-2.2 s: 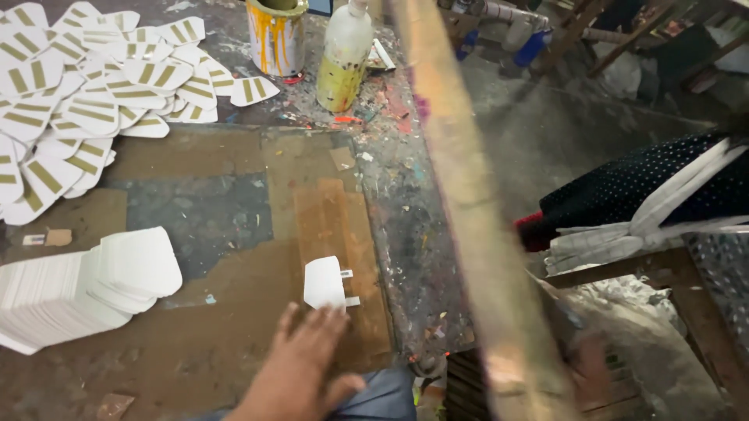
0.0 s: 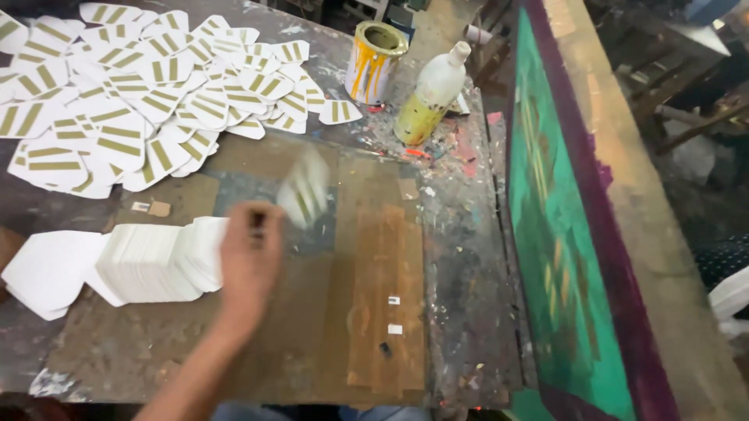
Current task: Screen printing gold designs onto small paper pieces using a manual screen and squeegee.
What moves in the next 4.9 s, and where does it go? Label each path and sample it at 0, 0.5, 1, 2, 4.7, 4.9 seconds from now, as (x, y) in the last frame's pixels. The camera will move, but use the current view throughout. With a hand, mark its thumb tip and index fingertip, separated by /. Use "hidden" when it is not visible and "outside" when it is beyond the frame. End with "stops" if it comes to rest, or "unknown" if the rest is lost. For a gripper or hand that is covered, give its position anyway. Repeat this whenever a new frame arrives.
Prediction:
wooden screen printing frame with green mesh: hidden hidden hidden (379, 284) hidden (528, 278)
small squeegee: hidden hidden hidden (365, 316) hidden (613, 374)
small white paper piece: (211, 248) (270, 252) (376, 307) hidden hidden hidden
small white paper piece: hidden hidden (220, 252) (220, 252) (371, 290) (380, 296)
left hand: (284, 223)/(279, 218) (280, 281)/(280, 262) (420, 407)/(401, 335) (245, 329)/(217, 295) (411, 383)/(394, 313) (413, 376)/(398, 311)

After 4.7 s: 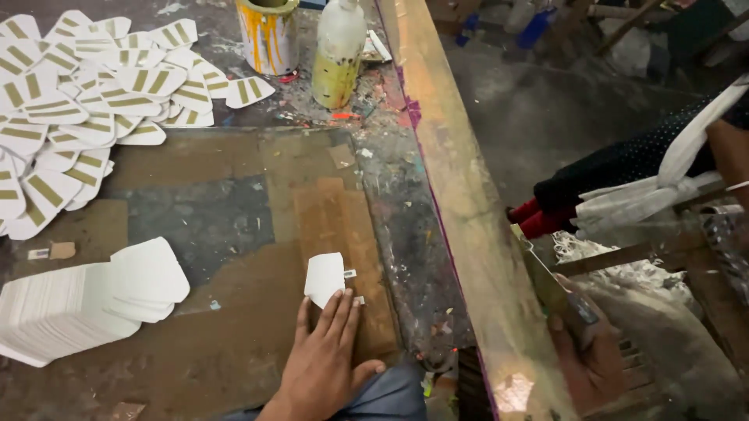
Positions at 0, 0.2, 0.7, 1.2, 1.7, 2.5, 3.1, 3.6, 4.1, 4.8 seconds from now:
wooden screen printing frame with green mesh: hidden (477, 232) (448, 234) (328, 266) (329, 263) (493, 193) (483, 192) (477, 191) (439, 215) (324, 269)
small squeegee: hidden (570, 310) (544, 316) (347, 367) (323, 361) hidden hidden (564, 303) (537, 308) (310, 295)
small white paper piece: (324, 280) (334, 283) (339, 302) hidden hidden (333, 301) outside hidden hidden hidden
small white paper piece: (152, 272) (152, 272) (152, 272) (152, 272) (152, 272) (152, 272) (156, 263) (305, 282) (330, 289) hidden
left hand: (382, 362)/(352, 296) (383, 354)/(357, 293) (349, 387)/(326, 314) (190, 344)/(152, 319) (196, 347)/(157, 318) (326, 276)/(325, 260) (185, 274)/(132, 251) (353, 348)/(323, 291) (368, 392)/(340, 318) (195, 357)/(151, 324)

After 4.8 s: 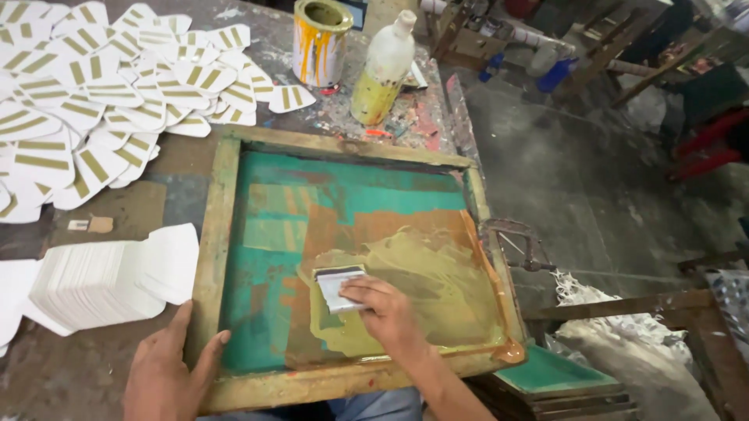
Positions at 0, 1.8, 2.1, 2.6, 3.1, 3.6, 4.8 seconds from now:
wooden screen printing frame with green mesh: (351, 267) (509, 202) (516, 209) (500, 217) (503, 220) (401, 230) (357, 251)
small squeegee: (342, 289) (585, 312) (597, 329) (578, 325) (586, 323) (466, 311) (372, 343)
small white paper piece: hidden (328, 280) (308, 269) (330, 272) (359, 276) hidden hidden
small white paper piece: hidden (333, 270) (304, 262) (186, 258) stops
left hand: (225, 340)/(186, 303) (372, 334)/(349, 291) (313, 293)/(314, 270) (381, 343)/(356, 284) (398, 358)/(379, 289) (244, 330)/(253, 260) (215, 323)/(191, 290)
right hand: (364, 318)/(347, 297) (593, 400)/(582, 369) (592, 332)/(580, 304) (572, 343)/(580, 305) (574, 344)/(584, 307) (490, 335)/(500, 309) (400, 370)/(383, 347)

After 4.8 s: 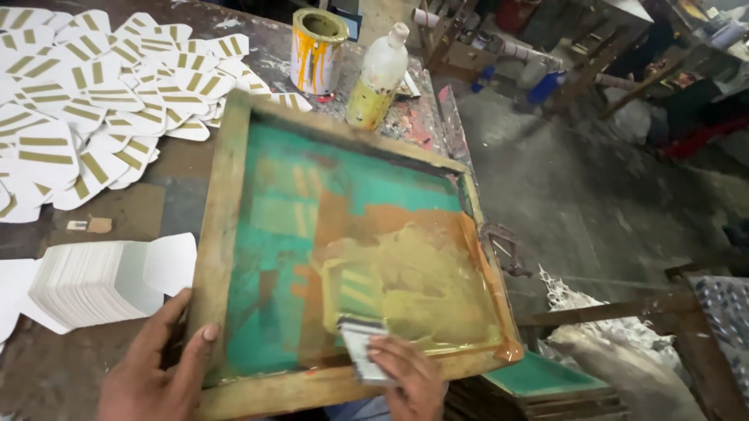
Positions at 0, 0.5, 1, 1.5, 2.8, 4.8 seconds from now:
wooden screen printing frame with green mesh: (351, 257) (466, 214) (530, 189) (483, 236) (354, 263) hidden
small squeegee: (366, 349) (447, 347) (513, 345) (568, 344) (341, 304) hidden
small white paper piece: hidden (363, 295) (206, 149) stops
small white paper piece: (237, 268) (237, 268) (243, 262) (350, 286) hidden hidden
small white paper piece: (171, 263) (171, 263) (171, 263) (171, 263) (171, 263) (350, 282)
left hand: (211, 329)/(187, 297) (366, 271)/(361, 256) (284, 305)/(252, 275) (385, 351)/(362, 292) (226, 330)/(190, 299) (397, 351)/(375, 293)

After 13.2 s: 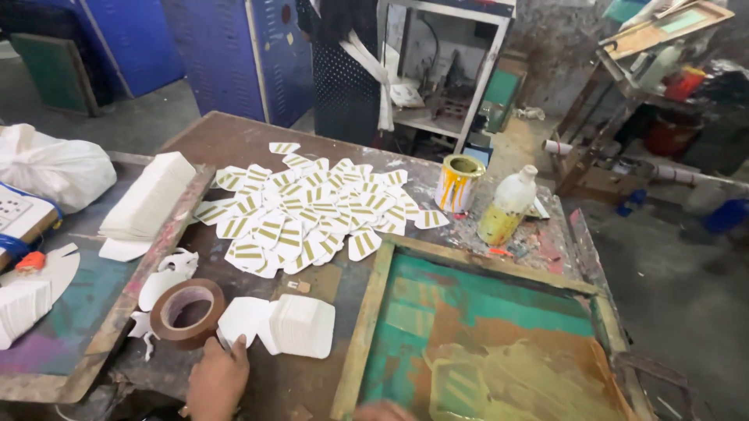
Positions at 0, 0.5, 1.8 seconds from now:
stack of blank white paper pieces: (293, 325) (302, 324) (315, 340)
left hand: (248, 340)/(217, 341) (278, 341)/(257, 312) (148, 253)/(138, 268)
right hand: (362, 414)/(360, 394) (327, 362)/(320, 335) (327, 343)/(312, 315)

